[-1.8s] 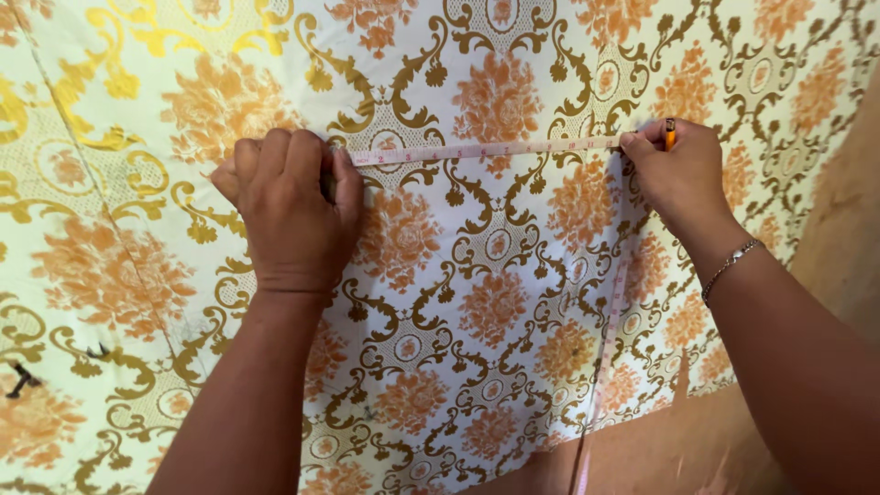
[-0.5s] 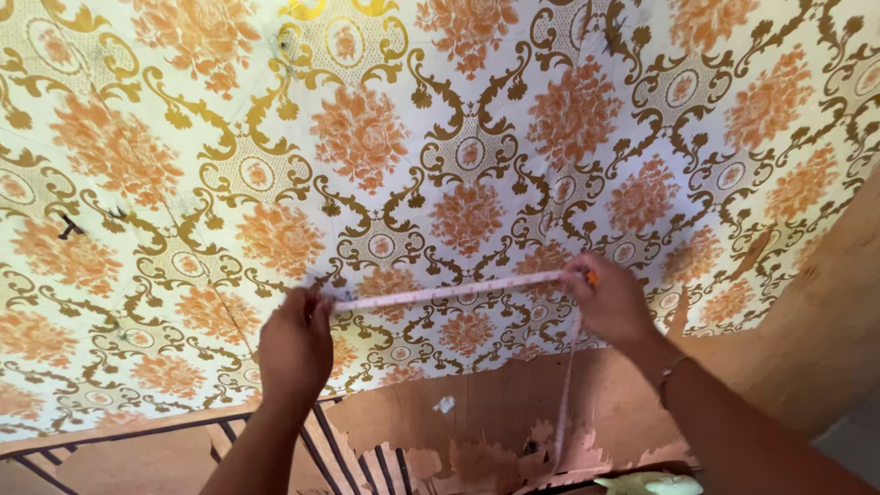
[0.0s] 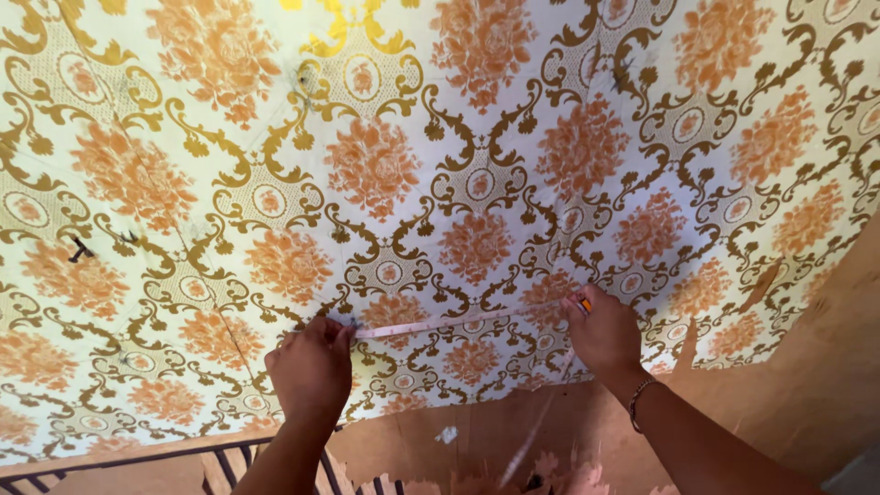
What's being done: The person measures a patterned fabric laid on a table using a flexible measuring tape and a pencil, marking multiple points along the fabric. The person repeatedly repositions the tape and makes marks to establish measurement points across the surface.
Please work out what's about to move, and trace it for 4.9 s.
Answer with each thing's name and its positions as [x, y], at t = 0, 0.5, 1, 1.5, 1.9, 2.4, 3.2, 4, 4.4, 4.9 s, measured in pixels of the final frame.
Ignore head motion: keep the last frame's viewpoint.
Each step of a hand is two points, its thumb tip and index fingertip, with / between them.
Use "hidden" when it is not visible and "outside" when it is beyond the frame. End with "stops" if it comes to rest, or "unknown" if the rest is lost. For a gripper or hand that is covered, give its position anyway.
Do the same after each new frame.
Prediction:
pale pink measuring tape: [495, 313] [470, 321] [385, 290] [355, 277] [353, 274] [408, 257] [532, 255] [519, 256] [489, 270] [507, 215]
orange pencil: [586, 305] [565, 341] [442, 384] [396, 362] [393, 359] [453, 366] [542, 345] [534, 346] [607, 306] [625, 203]
left hand: [351, 329]/[337, 341] [312, 275]/[300, 281] [324, 95]/[304, 102] [328, 88]/[302, 84] [322, 85]/[297, 87] [365, 76]/[337, 84] [558, 51]/[546, 39] [543, 56]/[530, 51] [324, 191]/[308, 203] [300, 232]/[290, 246]
right hand: [564, 301]/[576, 304] [540, 337]/[543, 341] [407, 358]/[409, 364] [360, 339]/[368, 340] [356, 334]/[362, 334] [426, 335]/[429, 343] [520, 307]/[523, 310] [513, 309]/[514, 309] [574, 308]/[566, 308] [586, 206]/[589, 213]

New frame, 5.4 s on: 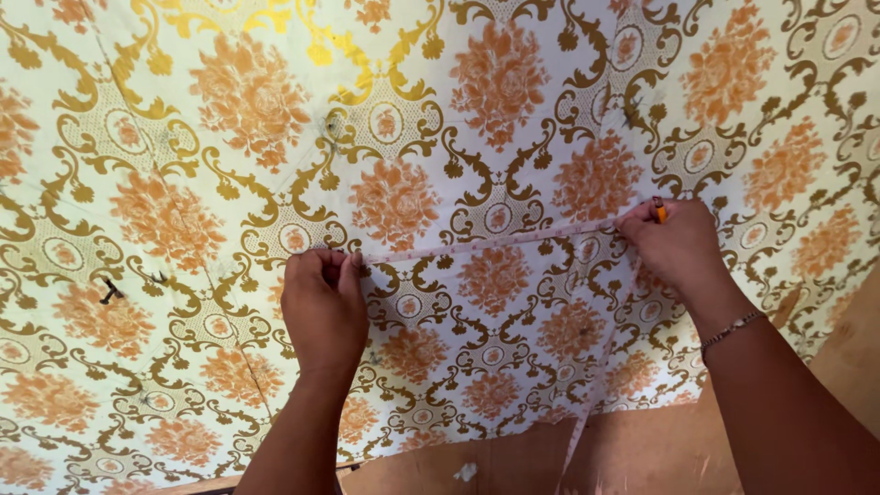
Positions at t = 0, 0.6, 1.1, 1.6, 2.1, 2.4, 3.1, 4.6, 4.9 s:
pale pink measuring tape: [550, 232] [308, 322] [233, 414] [373, 353] [360, 367] [367, 367] [403, 360] [389, 355] [393, 367]
orange pencil: [660, 213] [589, 338] [581, 259] [585, 186] [419, 176] [391, 168] [438, 169] [662, 148] [665, 144]
left hand: [355, 256]/[343, 269] [241, 305]/[220, 315] [168, 299]/[148, 311] [345, 187]/[333, 176] [339, 197]/[327, 187] [340, 204]/[331, 193] [386, 194]/[377, 178] [362, 205]/[349, 199] [377, 220]/[356, 223]
right hand: [620, 221]/[625, 231] [561, 310]/[548, 323] [614, 208]/[561, 254] [570, 171]/[558, 178] [408, 184]/[400, 169] [381, 180]/[376, 161] [432, 182]/[423, 162] [653, 144]/[642, 130] [660, 149]/[651, 135]

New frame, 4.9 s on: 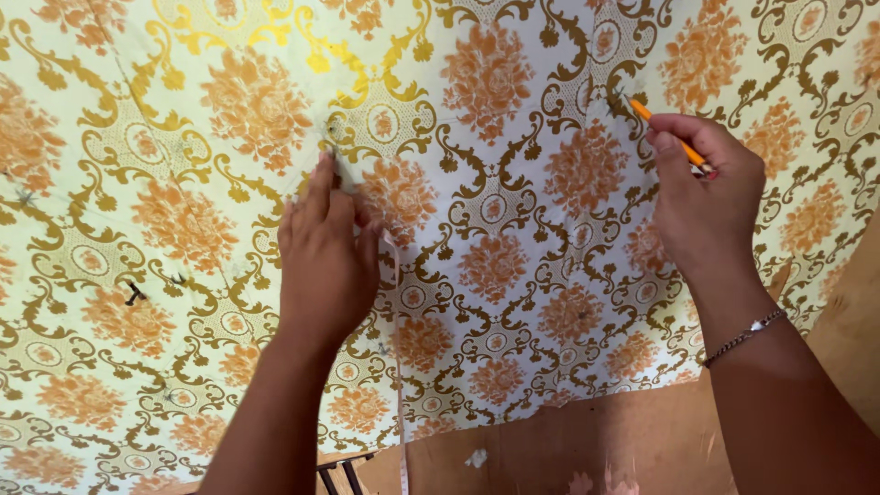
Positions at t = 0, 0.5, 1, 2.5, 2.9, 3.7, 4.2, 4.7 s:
pale pink measuring tape: [400, 364] [405, 385] [414, 399] [396, 418] [388, 420] [381, 429] [357, 432] [365, 422]
orange pencil: [667, 133] [647, 221] [629, 240] [612, 339] [515, 360] [546, 353] [465, 324] [437, 168]
left hand: [379, 220]/[359, 223] [371, 260]/[355, 269] [386, 279]/[371, 290] [355, 301]/[339, 308] [346, 304]/[333, 313] [338, 315]/[321, 325] [325, 322]/[310, 332] [338, 318]/[322, 330]
right hand: [661, 139]/[652, 125] [637, 222]/[626, 213] [624, 242]/[615, 233] [600, 338]/[603, 323] [511, 373]/[505, 356] [540, 356]/[535, 346] [460, 332]/[449, 320] [434, 173]/[421, 161]

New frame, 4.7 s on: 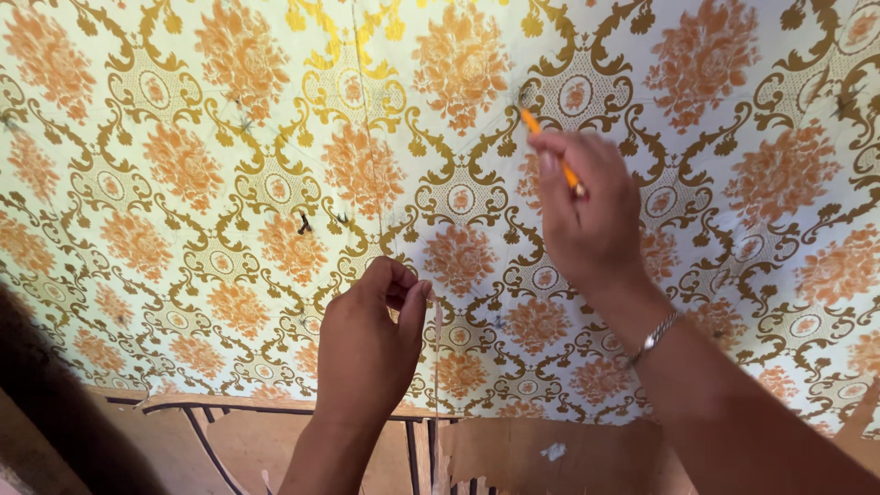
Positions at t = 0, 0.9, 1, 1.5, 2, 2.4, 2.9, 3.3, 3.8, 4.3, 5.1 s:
orange pencil: [553, 153] [536, 290] [526, 340] [505, 286] [578, 296] [723, 298] [675, 306] [565, 291] [779, 156] [604, 299] [542, 343]
right hand: [548, 158]/[536, 144] [532, 300]/[522, 286] [522, 348]/[513, 332] [497, 305]/[487, 288] [567, 303]/[556, 287] [714, 299]/[707, 285] [664, 302]/[659, 292] [549, 295]/[542, 289] [770, 157]/[749, 150] [593, 301]/[585, 289] [529, 342]/[524, 332]

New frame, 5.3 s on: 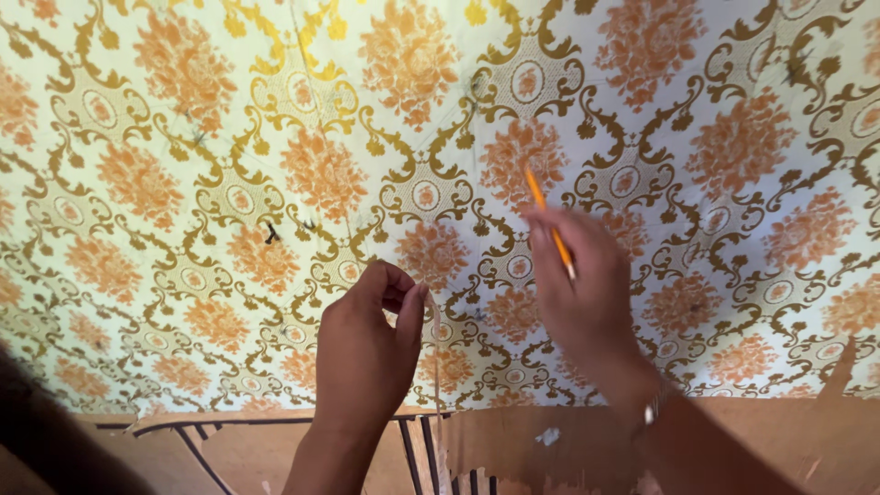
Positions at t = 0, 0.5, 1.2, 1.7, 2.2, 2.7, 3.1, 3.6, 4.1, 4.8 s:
pale pink measuring tape: [437, 389] [445, 384] [442, 390] [438, 396] [438, 394] [460, 388] [457, 389] [459, 391] [468, 390] [467, 393]
orange pencil: [550, 223] [538, 219] [688, 299] [553, 287] [638, 144] [609, 274] [604, 145] [602, 297] [584, 370] [579, 365]
left hand: [424, 288]/[408, 294] [437, 280]/[423, 287] [434, 282]/[418, 288] [419, 287]/[405, 296] [435, 290]/[417, 298] [453, 286]/[438, 291] stops
right hand: [539, 233]/[530, 221] [526, 228]/[519, 213] [672, 304]/[665, 288] [539, 291]/[534, 277] [628, 136]/[607, 128] [594, 268]/[584, 267] [589, 152]/[573, 154] [591, 311]/[580, 297] [572, 374]/[566, 360] [567, 374]/[559, 362]

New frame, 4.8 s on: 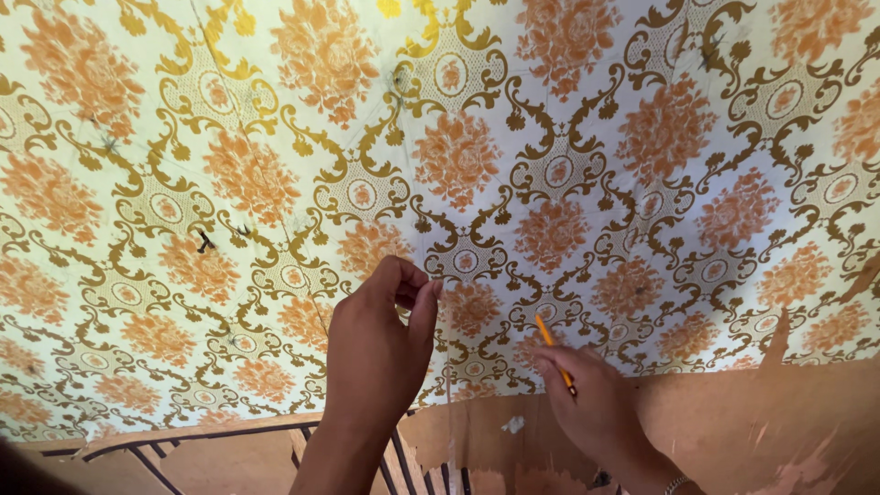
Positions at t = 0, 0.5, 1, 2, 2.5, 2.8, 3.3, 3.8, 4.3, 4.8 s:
pale pink measuring tape: [448, 389] [447, 387] [445, 385] [397, 390] [407, 385] [405, 385] [417, 382] [414, 380] [415, 381] [410, 388]
orange pencil: [555, 355] [556, 344] [515, 345] [445, 253] [426, 137] [569, 123] [574, 119] [643, 125] [692, 112] [664, 237]
left hand: [436, 287]/[419, 292] [437, 288]/[422, 292] [431, 286]/[414, 293] [386, 284]/[372, 292] [392, 283]/[377, 292] [395, 282]/[381, 289] [404, 280]/[389, 287] stops
right hand: [544, 365]/[536, 353] [546, 350]/[539, 343] [503, 357]/[497, 343] [433, 258]/[423, 259] [411, 145]/[400, 150] [559, 111]/[536, 116] [567, 106]/[543, 115] [629, 115]/[602, 123] [699, 107]/[670, 115] [660, 228]/[637, 231]

